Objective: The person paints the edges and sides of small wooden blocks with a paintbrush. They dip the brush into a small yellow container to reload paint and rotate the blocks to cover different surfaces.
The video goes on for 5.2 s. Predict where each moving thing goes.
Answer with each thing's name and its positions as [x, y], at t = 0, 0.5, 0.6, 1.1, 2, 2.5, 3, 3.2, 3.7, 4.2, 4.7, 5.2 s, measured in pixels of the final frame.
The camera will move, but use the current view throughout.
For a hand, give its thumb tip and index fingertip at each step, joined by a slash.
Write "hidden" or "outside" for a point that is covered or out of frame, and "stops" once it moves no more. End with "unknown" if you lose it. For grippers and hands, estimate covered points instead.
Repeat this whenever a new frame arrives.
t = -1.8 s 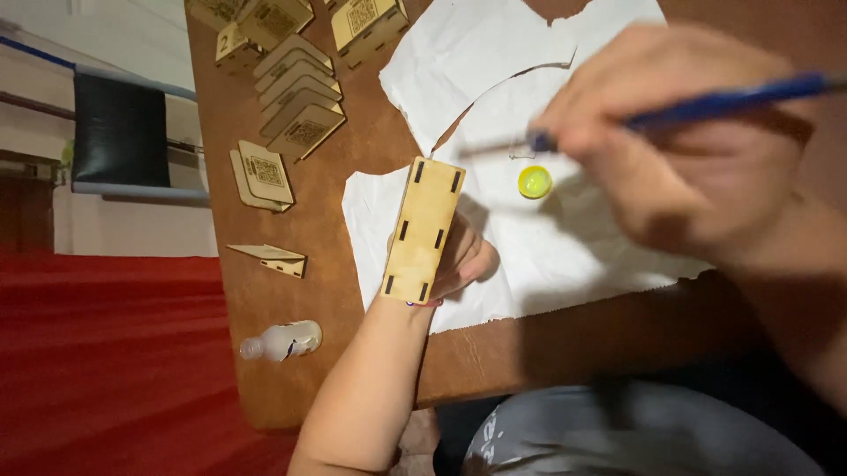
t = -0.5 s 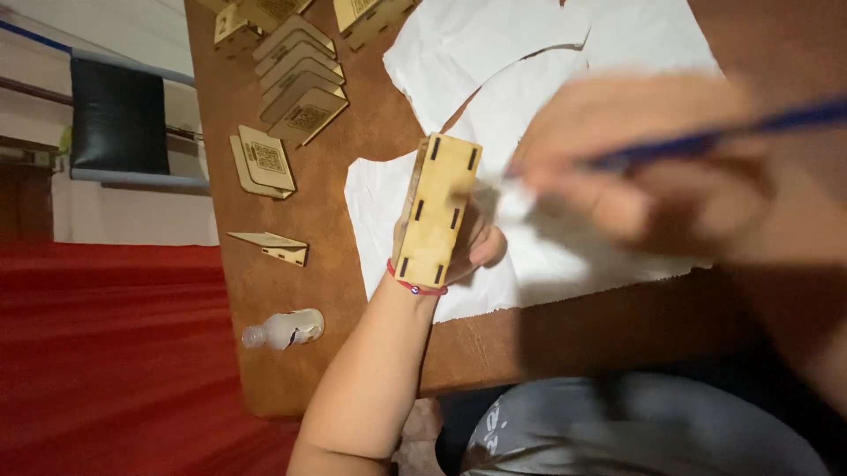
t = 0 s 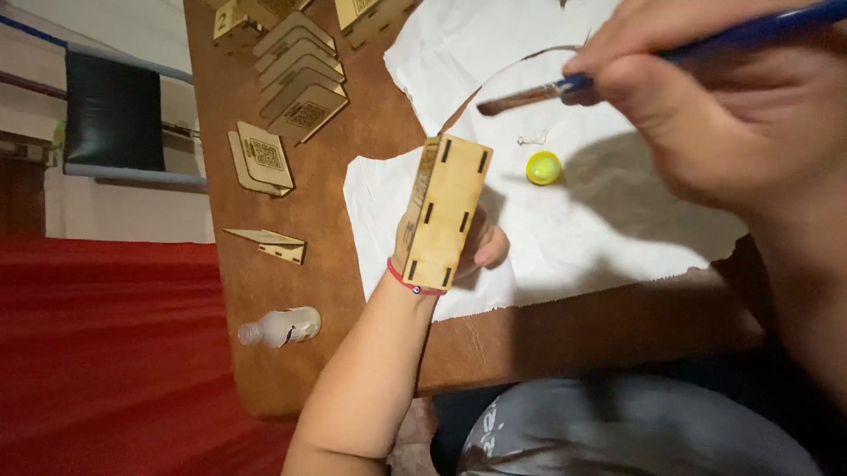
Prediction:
blue-handled paintbrush: [688, 54] [612, 70] [611, 77] [563, 90] [562, 106] [585, 46] [627, 282] [635, 313] [615, 256] [609, 225] [606, 274] [589, 296]
wooden QR holder numbered 3: [446, 214] [439, 186] [428, 173] [449, 162] [452, 164] [436, 158] [418, 155] [410, 158] [427, 160] [426, 174] [420, 195] [429, 199]
left hand: [428, 211]/[458, 186] [417, 212]/[457, 186] [412, 189]/[445, 208] [443, 175]/[455, 149] [448, 183]/[453, 145] [436, 186]/[458, 165] [429, 195]/[447, 189] [421, 193]/[429, 197] [431, 194]/[454, 188] [420, 190]/[437, 209] [429, 217]/[449, 201] [411, 224]/[442, 222]
right hand: [588, 70]/[585, 96] [620, 55]/[608, 66] [572, 111]/[573, 115] [536, 145]/[539, 142] [554, 81]/[566, 113] [591, 15]/[584, 37] [521, 240]/[526, 242] [541, 275]/[548, 271] [500, 240]/[511, 234] [515, 231]/[522, 219] [514, 297]/[502, 283] [492, 326]/[469, 293]

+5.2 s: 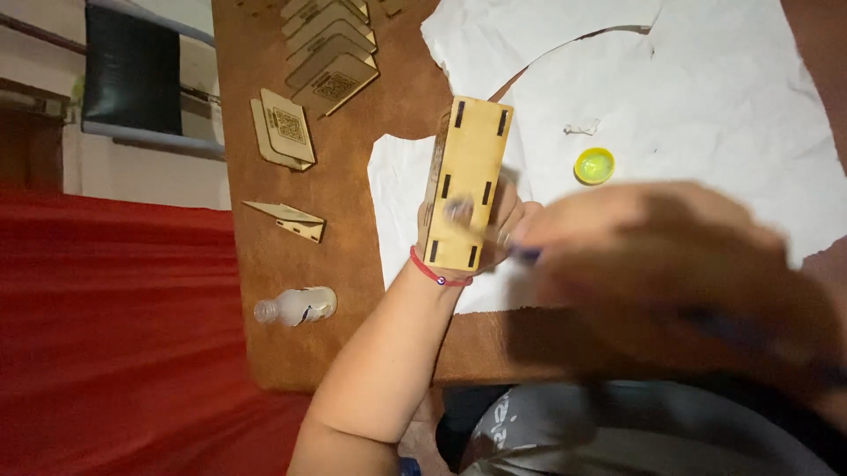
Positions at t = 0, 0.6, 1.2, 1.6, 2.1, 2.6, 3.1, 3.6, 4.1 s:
blue-handled paintbrush: [675, 315] [677, 339] [683, 376] [702, 327] [702, 337] [770, 102] [792, 85] [806, 122] [797, 125]
wooden QR holder numbered 3: [467, 182] [481, 181] [487, 175] [486, 174] [470, 185] [474, 199] [483, 198] [486, 196] [494, 195]
left hand: [446, 208]/[478, 208] [463, 198]/[485, 167] [480, 162]/[511, 157] [467, 197]/[507, 149] [439, 205]/[473, 207] [446, 218]/[476, 220] [444, 218]/[495, 201] [466, 212]/[489, 212] [481, 194]/[499, 198]
right hand: [549, 334]/[531, 297] [536, 323]/[529, 308] [563, 321]/[546, 283] [575, 335]/[547, 297] [602, 284]/[559, 271] [667, 110]/[632, 125] [657, 123]/[638, 135] [712, 141]/[672, 166] [689, 185]/[629, 183]

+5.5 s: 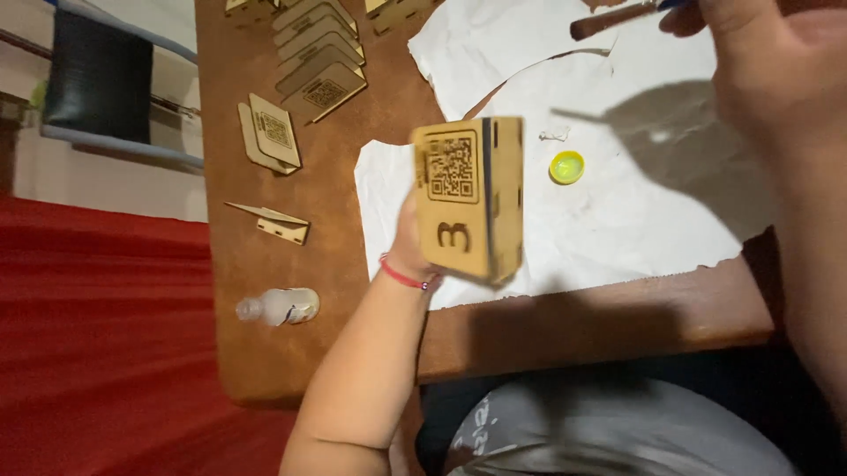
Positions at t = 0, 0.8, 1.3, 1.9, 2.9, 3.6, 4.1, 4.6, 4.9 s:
blue-handled paintbrush: [662, 7] outside [715, 5] [682, 28] [724, 51] hidden hidden [729, 147] [672, 101]
wooden QR holder numbered 3: [468, 198] [529, 182] [452, 215] [448, 236] [394, 209] [240, 21] [236, 31] [231, 44] [231, 44]
left hand: [438, 161]/[485, 164] [457, 197]/[457, 190] [427, 182]/[411, 214] [416, 204]/[416, 218] [359, 117]/[386, 193] outside unknown
right hand: outside/[693, 8] outside outside outside/[682, 30] [674, 37]/[676, 67] unknown

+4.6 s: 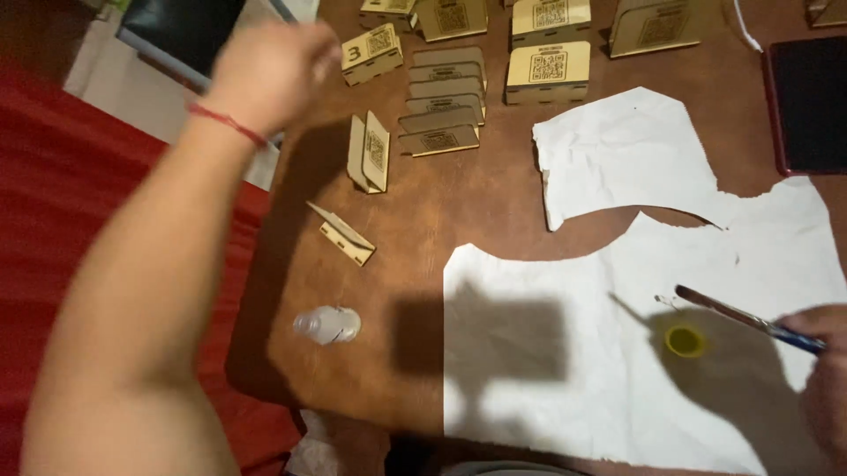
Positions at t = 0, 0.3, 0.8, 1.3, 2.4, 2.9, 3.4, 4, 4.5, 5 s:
blue-handled paintbrush: [794, 338] [802, 327] [846, 335] [790, 323] [840, 352] outside outside [723, 409] [836, 442] outside
wooden QR holder numbered 4: [368, 152] [368, 152] [368, 152] [368, 152] [370, 150] [369, 135] [612, 227] [542, 254] [598, 299] [659, 421]
single-panel wooden stand: [343, 234] [343, 234] [343, 234] [350, 239] [361, 222] stops
left hand: [333, 54]/[322, 57] [368, 116]/[339, 149] [340, 157]/[356, 118] [322, 230]/[343, 229] [350, 151]/[368, 145] [360, 153]/[367, 161] [604, 252]/[615, 249] [520, 274]/[533, 266] [570, 318]/[588, 307] [587, 460]/[589, 442]
right hand: [805, 325]/[796, 324] [812, 317]/[795, 316] [811, 308]/[798, 319] [780, 307]/[768, 309] [797, 322]/[799, 331] [830, 335]/[804, 333] outside [658, 411]/[694, 380] [733, 450]/[795, 410] outside

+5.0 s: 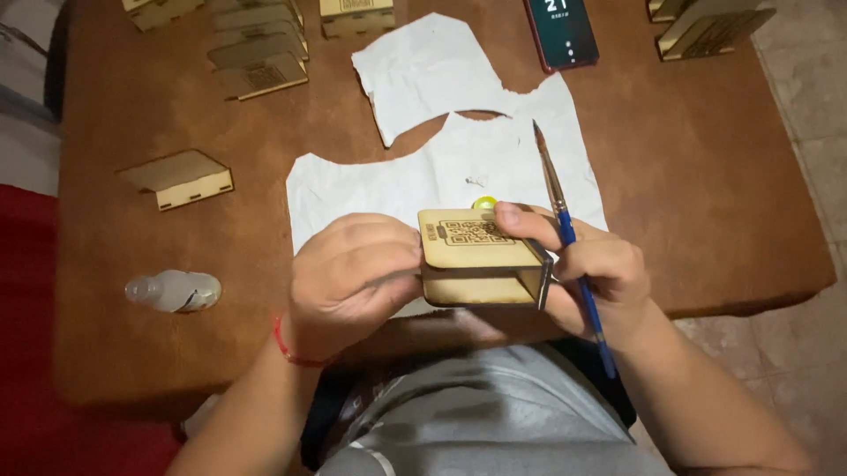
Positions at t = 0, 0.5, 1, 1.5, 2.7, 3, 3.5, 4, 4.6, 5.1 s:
blue-handled paintbrush: [573, 251] [559, 266] [571, 224] [637, 203] [563, 188] [555, 162] [562, 171] [532, 200] [546, 146] [574, 173]
wooden QR holder numbered 4: [483, 257] [469, 271] [476, 206] [429, 154] [469, 154] [468, 154] [457, 148] [470, 155] stops
left hand: [422, 274]/[419, 258] [450, 306]/[466, 275] [448, 196]/[483, 181] [425, 191]/[430, 142] [491, 224]/[478, 179] [487, 223]/[477, 178] [477, 219]/[464, 164] [471, 210]/[472, 190] [487, 211]/[475, 185] [491, 213]/[476, 183]
right hand: [535, 293]/[569, 286] [514, 297]/[554, 285] [521, 227]/[553, 210] [589, 193]/[574, 188] [522, 193]/[522, 191] [522, 173]/[525, 172] [522, 182]/[524, 180] [506, 200]/[500, 196] [512, 169]/[522, 167] [551, 162]/[562, 179]

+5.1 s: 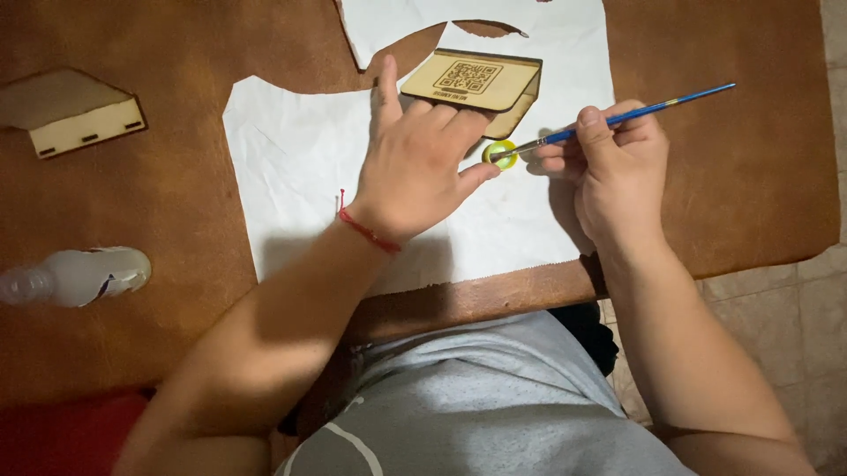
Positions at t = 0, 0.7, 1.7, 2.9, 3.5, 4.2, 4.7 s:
blue-handled paintbrush: [611, 120] [710, 125] [561, 207] [591, 215] [608, 238] [696, 154] [705, 199]
wooden QR holder numbered 4: [472, 86] [417, 69] [428, 96] [453, 123] [456, 133] [451, 66] [410, 169]
left hand: [500, 169]/[483, 129] [414, 128]/[415, 49] [403, 164]/[451, 70] [418, 188]/[478, 88] [413, 192]/[483, 94] [449, 175]/[462, 56] [393, 153]/[388, 112]
right hand: [586, 105]/[593, 127] [737, 111]/[702, 108] [492, 176]/[483, 169] [501, 194]/[495, 187] [534, 215]/[518, 209] [610, 146]/[609, 147] [656, 176]/[647, 176]

